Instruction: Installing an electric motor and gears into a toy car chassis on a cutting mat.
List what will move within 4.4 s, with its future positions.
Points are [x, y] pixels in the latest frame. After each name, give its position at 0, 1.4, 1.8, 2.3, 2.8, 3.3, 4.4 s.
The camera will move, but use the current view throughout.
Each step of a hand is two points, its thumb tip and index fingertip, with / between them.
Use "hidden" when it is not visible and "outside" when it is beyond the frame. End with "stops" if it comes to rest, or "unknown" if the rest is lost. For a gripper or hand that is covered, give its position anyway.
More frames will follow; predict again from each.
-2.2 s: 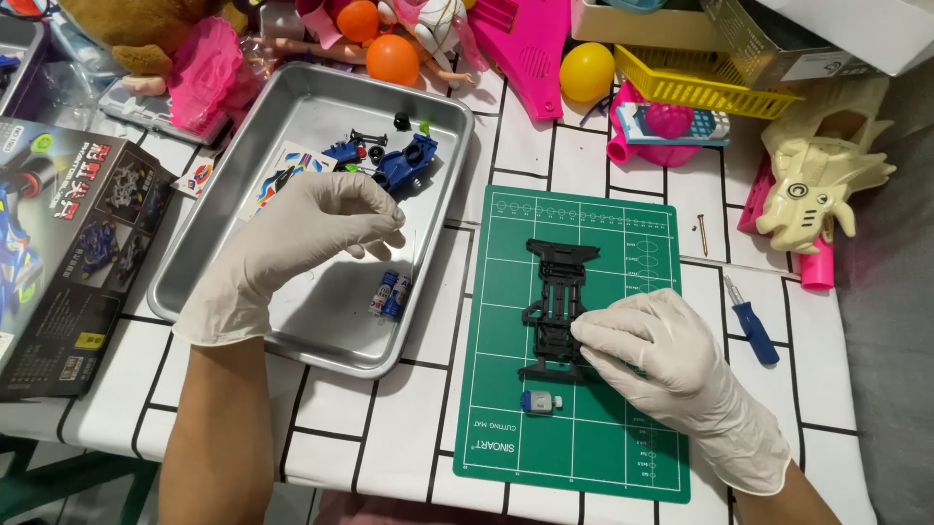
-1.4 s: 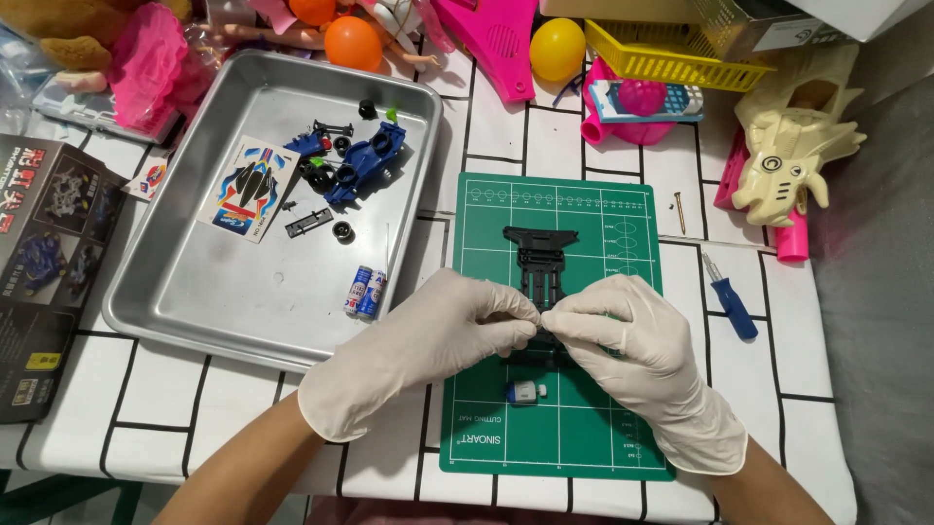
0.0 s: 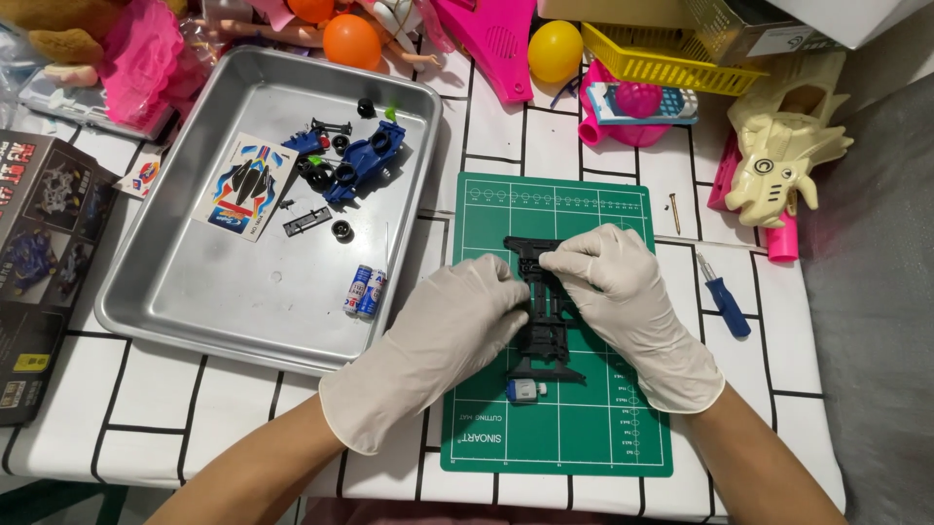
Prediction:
left hand: [517, 320]/[523, 303] [518, 304]/[536, 255] [520, 303]/[534, 258] [520, 305]/[528, 263] [514, 294]/[521, 259] [345, 204]/[336, 143] [280, 218]/[276, 154]
right hand: [560, 253]/[545, 262] [556, 265]/[539, 265] [553, 257]/[542, 259] [555, 256]/[547, 256] [580, 248]/[569, 240] [597, 251]/[588, 240] [608, 253]/[601, 237]

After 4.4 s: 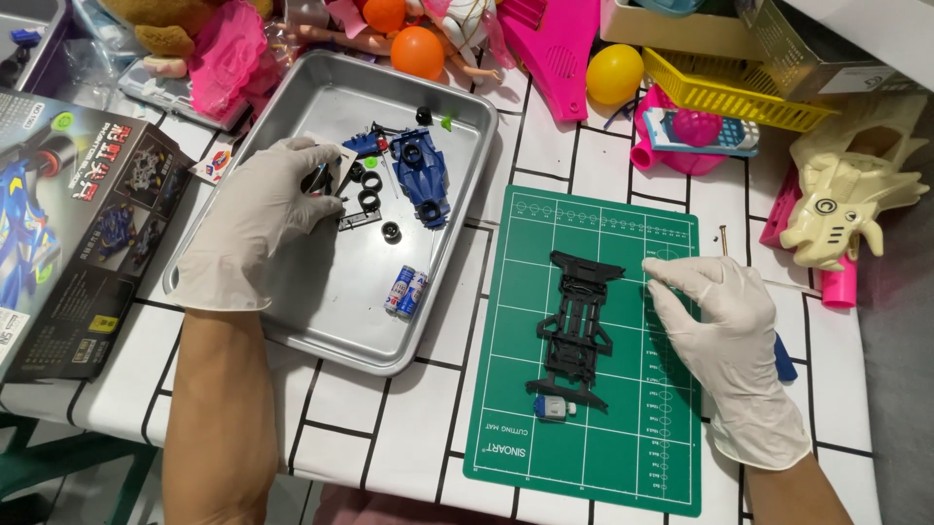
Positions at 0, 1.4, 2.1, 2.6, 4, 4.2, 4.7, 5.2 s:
left hand: [335, 214]/[339, 153] [552, 269]/[545, 256] [584, 297]/[581, 275] [567, 310]/[591, 272] [566, 313]/[577, 287] [567, 315]/[577, 287] [561, 297]/[575, 239] [551, 296]/[570, 257]
right hand: [654, 281]/[650, 264] [609, 300]/[610, 279] [589, 293]/[591, 270] [615, 284]/[599, 263] [602, 275]/[580, 258] [588, 281]/[582, 268] [598, 275]/[587, 268] [596, 278]/[582, 276]

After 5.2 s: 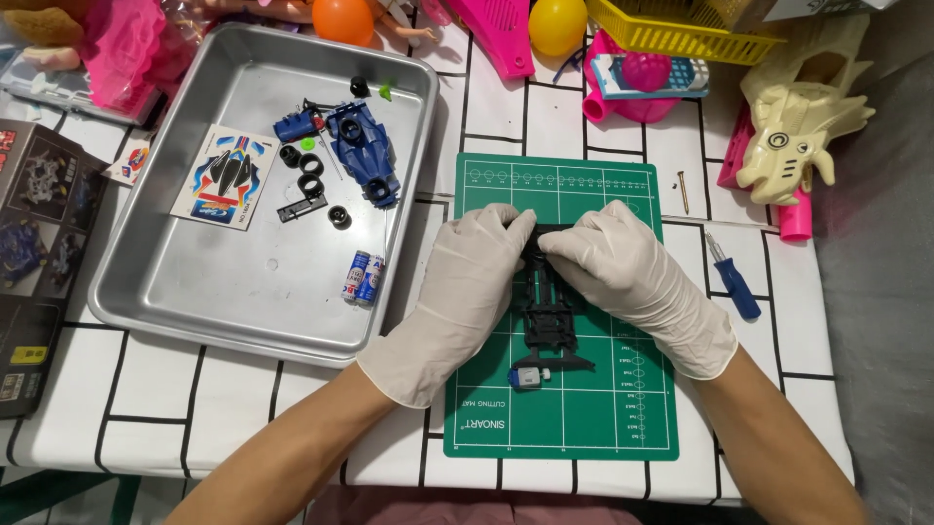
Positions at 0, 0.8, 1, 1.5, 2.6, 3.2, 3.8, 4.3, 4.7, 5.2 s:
flat black rectangular gear cover: [302, 207] [302, 207] [302, 207] [302, 207] [302, 207] [306, 202] [465, 215] [544, 238] [548, 245] [549, 252]
left hand: [514, 264]/[527, 221] [516, 264]/[529, 219] [516, 263]/[529, 218] [515, 259]/[532, 216] [282, 125]/[297, 75] [282, 220]/[292, 201] [452, 235]/[479, 185] [550, 254]/[552, 224] [564, 258]/[548, 242] [526, 268]/[540, 235]
right hand: [554, 240]/[540, 240] [554, 256]/[549, 236] [555, 249]/[547, 231] [562, 246]/[548, 228] [620, 215]/[609, 200] [616, 216]/[603, 204] [577, 244]/[563, 235] [550, 268]/[557, 247] [580, 241]/[563, 247] [577, 252]/[565, 254]

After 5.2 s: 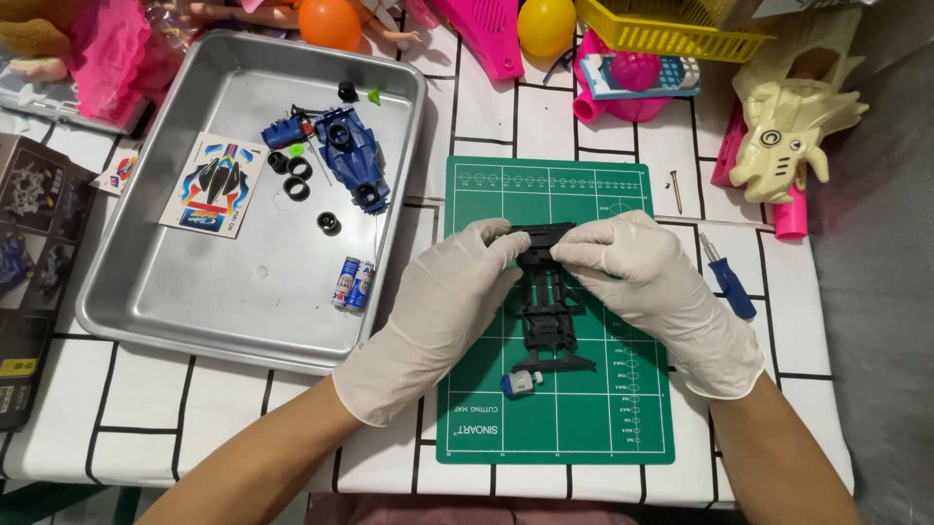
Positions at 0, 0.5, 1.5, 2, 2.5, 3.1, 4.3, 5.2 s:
left hand: [514, 271]/[527, 236] [519, 277]/[525, 239] [523, 292]/[530, 240] [525, 291]/[532, 242] [528, 283]/[527, 243] [523, 286]/[525, 238] [517, 277]/[535, 239] [257, 133]/[280, 93]
right hand: [565, 253]/[553, 256] [565, 252]/[552, 255] [563, 246]/[551, 251] [566, 244]/[553, 247] [562, 243]/[548, 249] [571, 246]/[562, 245] [559, 255]/[554, 249] [573, 238]/[562, 228]

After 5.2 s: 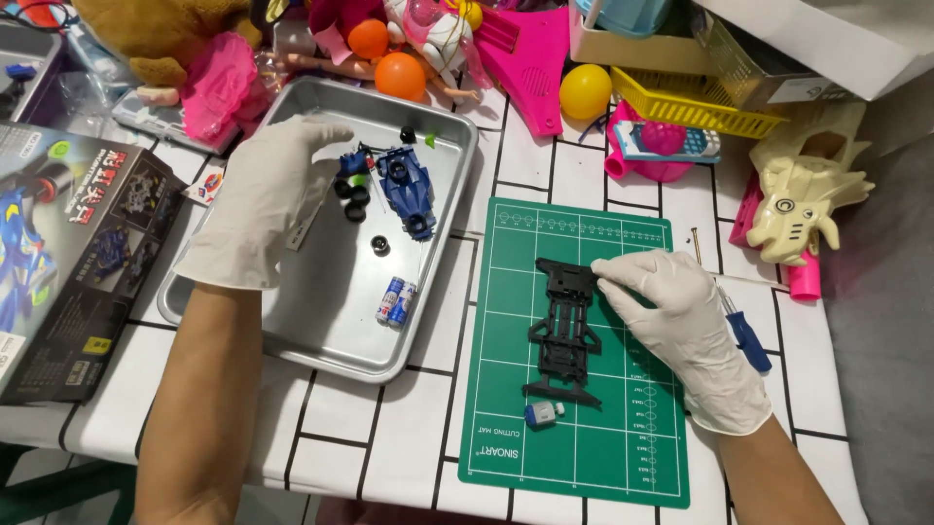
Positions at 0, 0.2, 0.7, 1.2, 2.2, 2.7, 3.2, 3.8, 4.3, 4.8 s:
small blue plastic cover: [353, 162] [348, 164] [337, 168] [325, 163] hidden hidden [299, 169] stops
left hand: [330, 164]/[355, 133] [333, 180]/[363, 153] [327, 180]/[347, 160] [311, 162]/[320, 144] [328, 177]/[321, 162] [368, 137]/[361, 121] [587, 309]/[594, 298] [592, 310]/[588, 286] [587, 317]/[585, 284] [540, 354]/[551, 326]
right hand: [601, 279]/[591, 268] [602, 280]/[591, 267] [603, 276]/[591, 266] [605, 278]/[592, 266] [601, 281]/[595, 269] [612, 277]/[606, 266] [590, 316]/[593, 292] [584, 315]/[589, 299] [588, 315]/[582, 309] [576, 355]/[570, 357]

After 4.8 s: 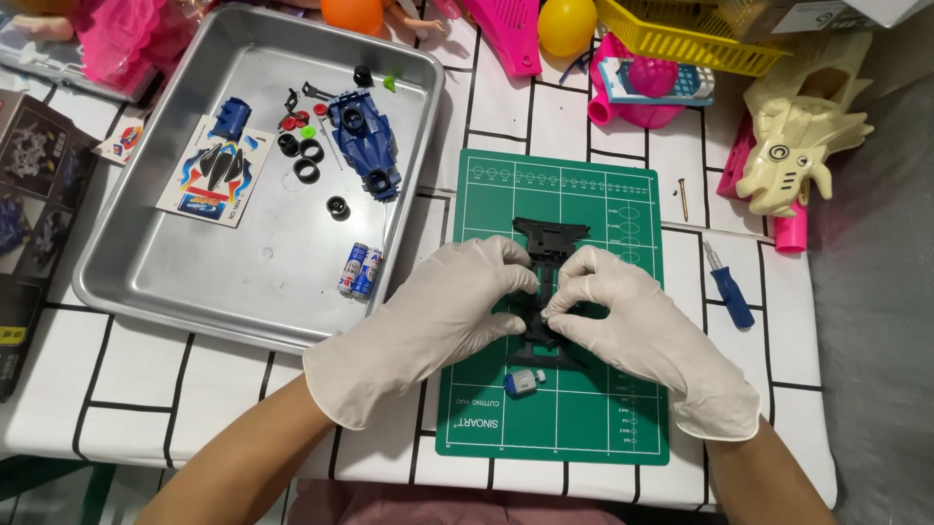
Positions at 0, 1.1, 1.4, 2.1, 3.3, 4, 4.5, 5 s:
left hand: [520, 322]/[531, 291] [525, 343]/[524, 310] [525, 342]/[524, 307] [526, 343]/[523, 308] [527, 340]/[524, 305] [479, 272]/[485, 257] [292, 104]/[223, 99] [290, 99]/[234, 78]
right hand: [558, 321]/[552, 323] [548, 309]/[556, 307] [542, 309]/[540, 287] [545, 303]/[539, 289] [561, 300]/[541, 282] [573, 276]/[559, 258] [587, 255]/[580, 232] [594, 247]/[586, 225]

